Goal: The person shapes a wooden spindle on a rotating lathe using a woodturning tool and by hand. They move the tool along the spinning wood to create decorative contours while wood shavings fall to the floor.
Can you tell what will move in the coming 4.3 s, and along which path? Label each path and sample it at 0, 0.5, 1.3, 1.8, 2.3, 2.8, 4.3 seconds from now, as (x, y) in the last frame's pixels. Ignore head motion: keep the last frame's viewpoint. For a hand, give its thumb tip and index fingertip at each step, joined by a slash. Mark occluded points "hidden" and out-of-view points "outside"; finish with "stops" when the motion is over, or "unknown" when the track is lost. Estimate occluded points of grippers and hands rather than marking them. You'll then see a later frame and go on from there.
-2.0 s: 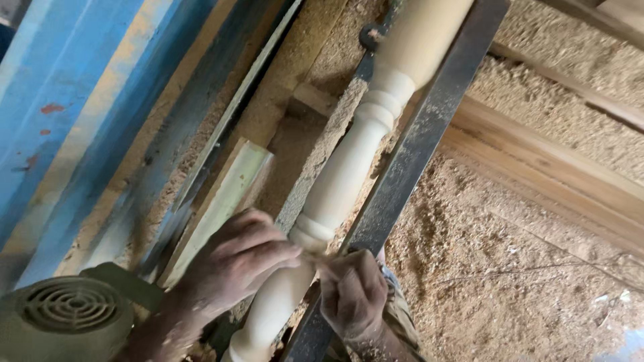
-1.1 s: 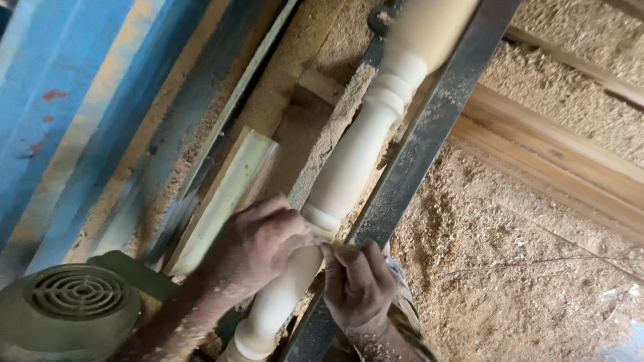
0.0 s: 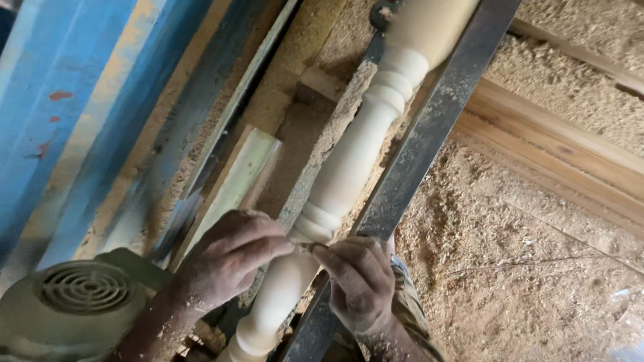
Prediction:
narrow sandpaper strip: (305, 246) (326, 237) (332, 199) (334, 181) (340, 157) (355, 121) (359, 129)
left hand: (284, 256)/(292, 250) (315, 231)/(311, 226) (326, 181)/(310, 179) (328, 182)/(308, 174) (339, 163)/(317, 149) (354, 128)/(332, 115) (355, 130)/(329, 122)
right hand: (316, 261)/(316, 254) (332, 241)/(335, 246) (343, 205)/(339, 195) (345, 199)/(342, 188) (356, 174)/(348, 165) (372, 137)/(366, 125) (368, 129)/(370, 132)

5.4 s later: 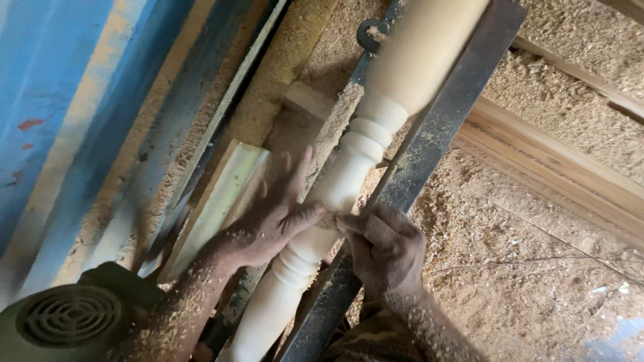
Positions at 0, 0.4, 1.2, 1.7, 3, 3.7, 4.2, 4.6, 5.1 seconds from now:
narrow sandpaper strip: (330, 219) (327, 228) (340, 187) (330, 217) (287, 251) (305, 196) (299, 178) (306, 158) (336, 97)
left hand: (317, 210)/(300, 152) (315, 217)/(303, 158) (331, 178)/(327, 135) (324, 205)/(317, 156) (289, 252)/(323, 212) (297, 182)/(279, 172) (293, 176)/(275, 163) (301, 152)/(283, 144) (325, 75)/(308, 73)
right hand: (341, 219)/(342, 219) (343, 228)/(341, 230) (358, 189)/(356, 194) (345, 222)/(346, 222) (351, 317)/(340, 305) (311, 191)/(303, 191) (315, 189)/(308, 181) (318, 162)/(312, 155) (345, 106)/(348, 110)

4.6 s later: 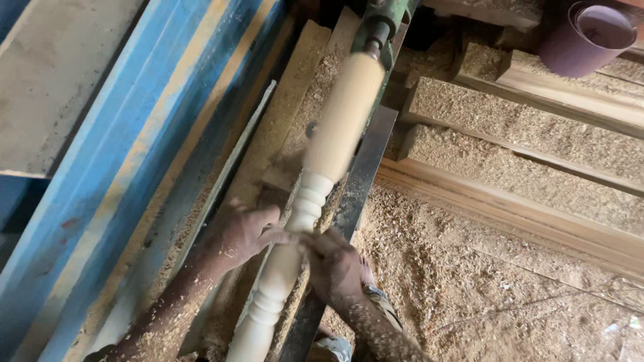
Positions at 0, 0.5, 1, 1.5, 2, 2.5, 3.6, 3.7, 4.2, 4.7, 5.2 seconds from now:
narrow sandpaper strip: (294, 237) (307, 189) (319, 188) (274, 303) (276, 311) (270, 321) (269, 323) (266, 331) (261, 349) (258, 350) (264, 329)
left hand: (289, 233)/(275, 230) (297, 176)/(285, 177) (307, 177)/(302, 162) (276, 305)/(255, 301) (273, 305)/(252, 307) (260, 321)/(242, 315) (258, 311)/(251, 303) (255, 320)/(250, 311) (259, 328)/(253, 323) (254, 338)/(246, 333) (260, 317)/(253, 312)
right hand: (304, 239)/(299, 234) (315, 194)/(318, 197) (332, 185)/(331, 190) (289, 310)/(286, 303) (289, 313)/(286, 308) (284, 325)/(279, 322) (268, 336)/(270, 323) (263, 346)/(266, 334) outside/(258, 357) outside/(258, 361) (262, 344)/(262, 337)

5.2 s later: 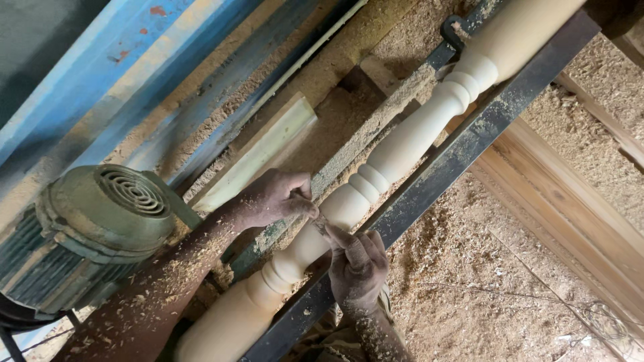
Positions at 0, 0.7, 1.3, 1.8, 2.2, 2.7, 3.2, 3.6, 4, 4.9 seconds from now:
narrow sandpaper strip: (321, 222) (362, 185) (382, 279) (375, 287) (346, 265) (348, 270) (356, 274) (345, 283) (298, 282) (302, 233)
left hand: (316, 210)/(304, 203) (339, 170)/(322, 167) (373, 287)/(369, 255) (335, 290)/(354, 280) (352, 285)/(346, 266) (361, 292)/(345, 273) (376, 301)/(358, 274) (347, 293)/(344, 280) (251, 302)/(256, 296) (295, 238)/(282, 225)
right hand: (323, 234)/(329, 227) (382, 199)/(387, 181) (399, 275)/(404, 285) (364, 276)/(348, 274) (347, 258)/(334, 260) (345, 271)/(340, 275) (358, 283)/(349, 281) (351, 292)/(330, 268) (368, 268)/(351, 271) (311, 230)/(314, 233)

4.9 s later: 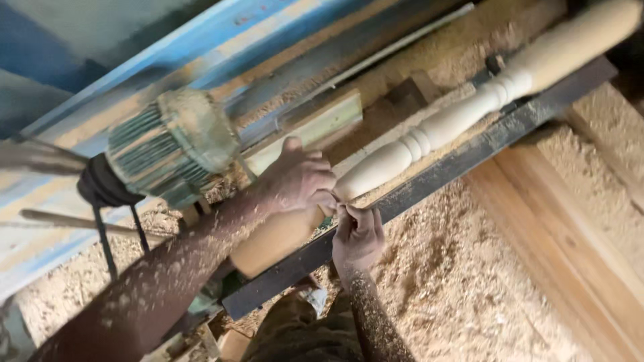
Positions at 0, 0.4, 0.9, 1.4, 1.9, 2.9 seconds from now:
narrow sandpaper strip: (338, 203) (344, 197) (324, 205) (338, 199) (326, 203) (317, 207)
left hand: (331, 206)/(323, 192) (342, 192)/(320, 183) (319, 194)/(302, 197) (329, 197)/(311, 188) (328, 199)/(309, 191) (291, 198)/(302, 208)
right hand: (347, 202)/(348, 207) (350, 197)/(348, 201) (336, 200)/(340, 210) (344, 192)/(349, 200) (330, 200)/(340, 208) (325, 221)/(322, 210)

